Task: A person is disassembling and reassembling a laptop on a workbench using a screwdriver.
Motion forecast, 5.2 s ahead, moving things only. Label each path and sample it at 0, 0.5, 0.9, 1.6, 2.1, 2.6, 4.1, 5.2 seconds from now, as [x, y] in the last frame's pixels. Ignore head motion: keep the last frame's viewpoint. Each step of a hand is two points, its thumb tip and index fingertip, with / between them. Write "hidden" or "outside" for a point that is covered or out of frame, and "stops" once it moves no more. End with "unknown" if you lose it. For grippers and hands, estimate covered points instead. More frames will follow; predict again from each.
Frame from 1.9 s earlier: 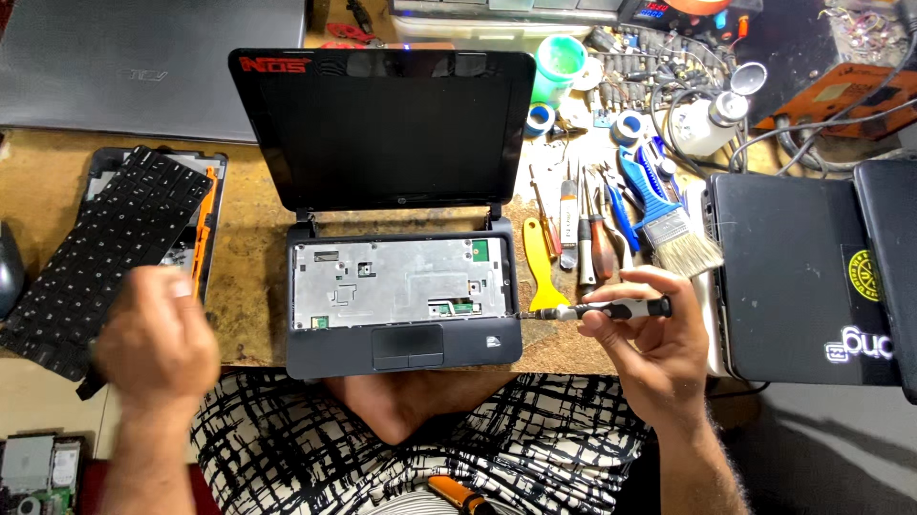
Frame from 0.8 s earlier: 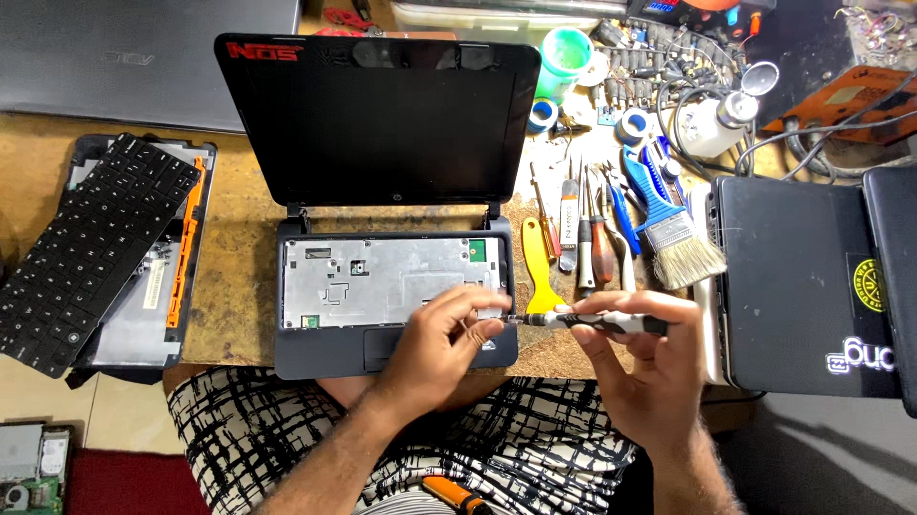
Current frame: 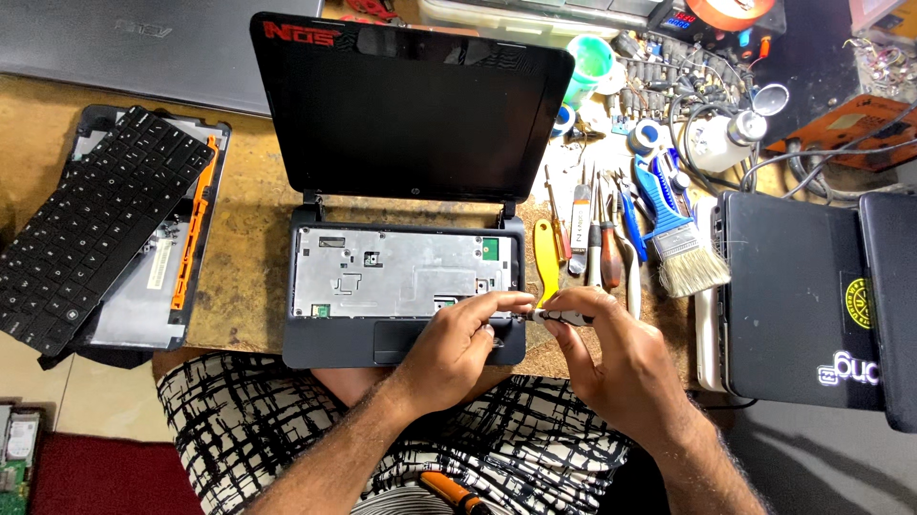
white and black precision screwdriver: [567, 316] [558, 328] hidden hidden hidden hidden [555, 312] [253, 227]
black laptop keyboard: [103, 230] [103, 230] [103, 230] [103, 230] [103, 230] [103, 230] [103, 230] [119, 209]
left hand: [490, 330]/[531, 297] [538, 335]/[544, 292] [541, 320]/[542, 294] [546, 324]/[539, 302] [535, 323]/[544, 266] [540, 322]/[549, 258] [367, 310]/[371, 285] [176, 242]/[95, 170]
right hand: [554, 328]/[556, 300] [510, 347]/[572, 320] [525, 323]/[532, 291] [535, 312]/[536, 279] [534, 331]/[524, 276] [556, 314]/[512, 267] [551, 327]/[549, 307] [437, 346]/[446, 287]

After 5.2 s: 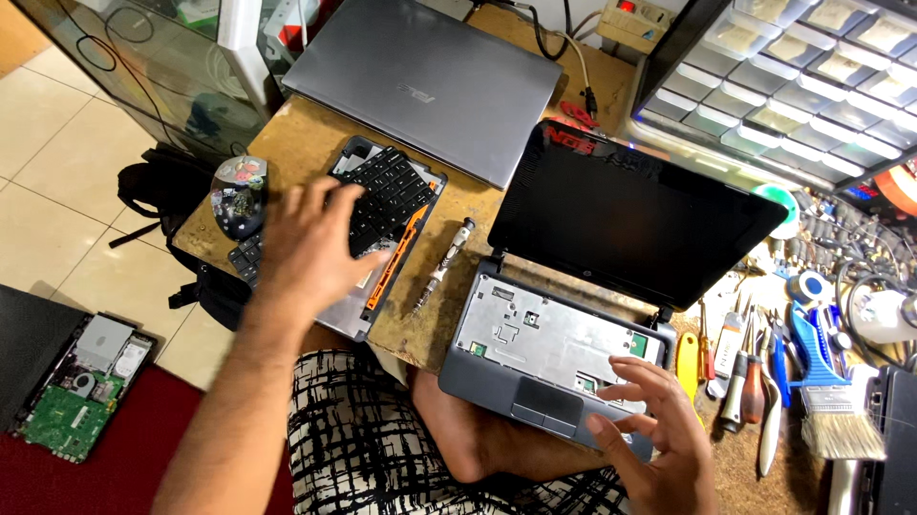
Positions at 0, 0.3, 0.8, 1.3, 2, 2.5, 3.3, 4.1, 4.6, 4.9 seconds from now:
black laptop keyboard: [351, 217] [345, 219] [538, 275] [655, 371] [606, 360] [577, 349] [559, 344] [567, 342] [582, 351] [584, 363]
left hand: [388, 257]/[358, 188] [348, 274]/[325, 185] [497, 353]/[500, 247] [615, 429]/[644, 331] [556, 390]/[620, 336] [489, 301]/[499, 272] [473, 365]/[481, 320] [477, 361]/[487, 318] [491, 378]/[500, 325] [486, 375]/[495, 332]
right hand: [591, 420]/[612, 370] [604, 432]/[624, 381] [608, 404]/[606, 390] [611, 414]/[604, 391] [675, 387]/[709, 336] [639, 371]/[655, 328] [641, 372]/[639, 337] [625, 378]/[618, 338] [646, 391]/[654, 350] [651, 437]/[672, 411]

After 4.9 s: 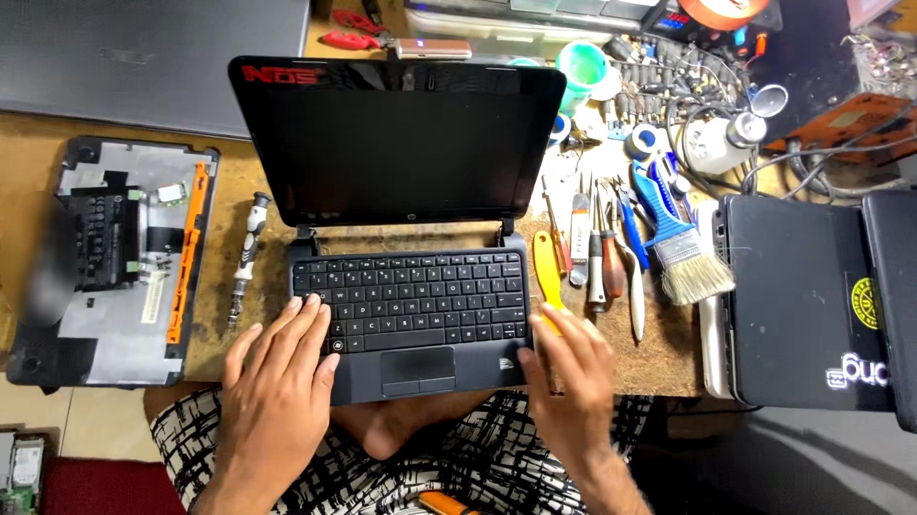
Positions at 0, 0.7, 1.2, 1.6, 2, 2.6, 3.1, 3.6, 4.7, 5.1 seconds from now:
small black laptop with white lid: [405, 235] [405, 235] [406, 281] [411, 304] [416, 308] [425, 204] [420, 293] [413, 303] [407, 295] [405, 298]
black battery pack with wires: [97, 240] [97, 240] [97, 240] [97, 240] [97, 240] [97, 240] [97, 240] [97, 240] [95, 218] [162, 230]
left hand: [333, 357]/[326, 308] [419, 365]/[387, 296] [404, 354]/[390, 305] [367, 513]/[399, 496] [315, 407]/[329, 367] [279, 202]/[252, 150] [334, 277]/[309, 206] [328, 284]/[330, 232] [143, 232]/[58, 201] [207, 255]/[128, 182]
right hand: [521, 348]/[533, 315] [420, 122]/[432, 29] [451, 321]/[436, 303] [430, 400]/[418, 387] [429, 401]/[422, 389] [562, 206]/[562, 182] [521, 233]/[531, 207] [503, 241]/[518, 223] [475, 288]/[487, 256] [473, 294]/[486, 258]

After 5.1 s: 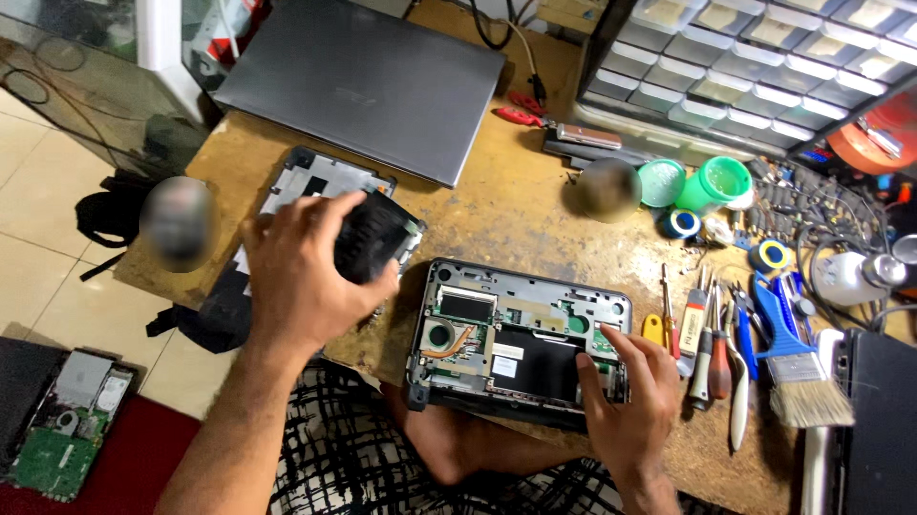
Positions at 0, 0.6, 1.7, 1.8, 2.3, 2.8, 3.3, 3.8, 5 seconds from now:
black battery pack with wires: [370, 237] [553, 357] [534, 361] [531, 359] [522, 354] [516, 356] [533, 357] [536, 361] [520, 360]
left hand: [392, 264]/[360, 197] [541, 392]/[578, 331] [504, 347]/[504, 303] [502, 347]/[500, 309] [505, 345]/[496, 321] [508, 321]/[508, 318] [516, 313]/[511, 318] [518, 321]/[509, 301] [505, 319]/[507, 319]
right hand: [584, 357]/[606, 328] [600, 361]/[604, 333] [571, 354]/[580, 329] [560, 359]/[571, 333] [527, 362]/[531, 343] [530, 317]/[524, 313] [549, 343]/[548, 327] [558, 342]/[558, 329] [530, 338]/[523, 332]

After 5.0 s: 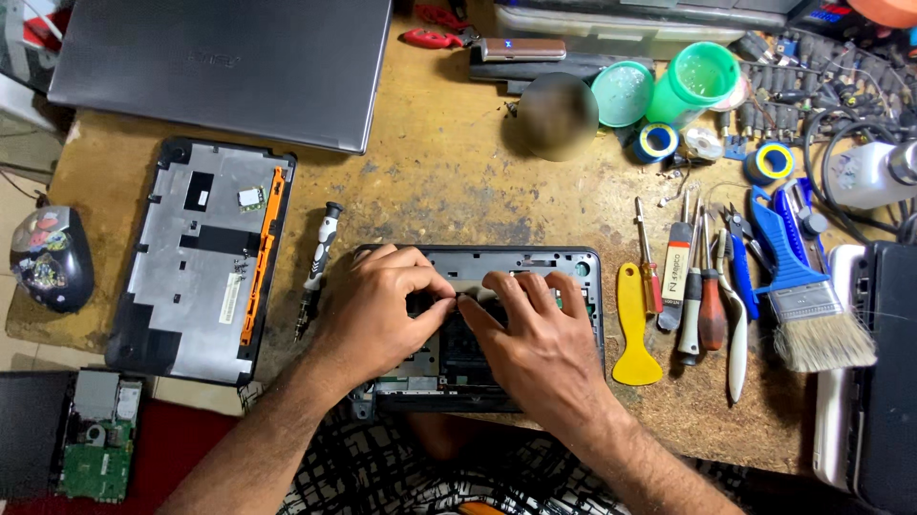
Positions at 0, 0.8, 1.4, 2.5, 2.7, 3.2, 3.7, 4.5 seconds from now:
black battery pack with wires: [467, 348] [461, 344] [486, 345] [493, 343] [494, 344] [491, 344] [492, 343] [493, 350]
left hand: [447, 301]/[450, 300] [458, 306]/[451, 296] [459, 307]/[461, 298] [457, 299]/[461, 300] [459, 300]/[456, 298] [456, 302]/[458, 285] [454, 296]/[458, 301] [457, 298]/[473, 286]
right hand: [477, 320]/[469, 312] [463, 293]/[463, 293] [527, 330]/[530, 313] [531, 333]/[532, 317] stops

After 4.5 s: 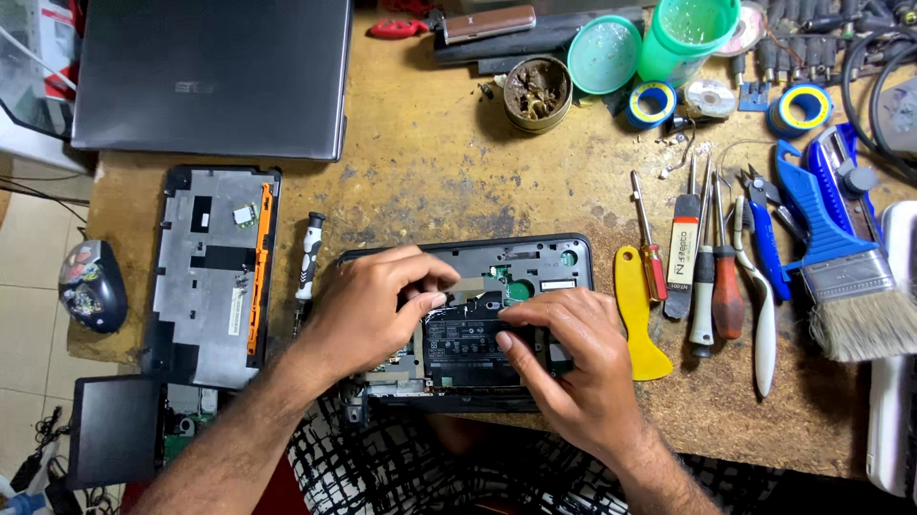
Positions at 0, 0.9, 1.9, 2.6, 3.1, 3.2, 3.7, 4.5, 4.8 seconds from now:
black battery pack with wires: [471, 349] [470, 344] [472, 343] [473, 344] [454, 350] [449, 352] [444, 352] [458, 347] [444, 358]
left hand: [439, 296]/[455, 282] [440, 303]/[441, 297] [439, 300]/[443, 295] [441, 298]/[442, 301] [418, 307]/[423, 297] [424, 303]/[423, 302] [415, 304]/[417, 308] [398, 309]/[404, 299] [325, 301]/[314, 286]
right hand: [502, 336]/[502, 320] [503, 335]/[505, 321] [510, 336]/[512, 321] [508, 337]/[510, 322] [468, 342]/[467, 320] [446, 337]/[435, 314] [427, 323]/[428, 312] [458, 334]/[454, 313] [445, 357]/[447, 336]

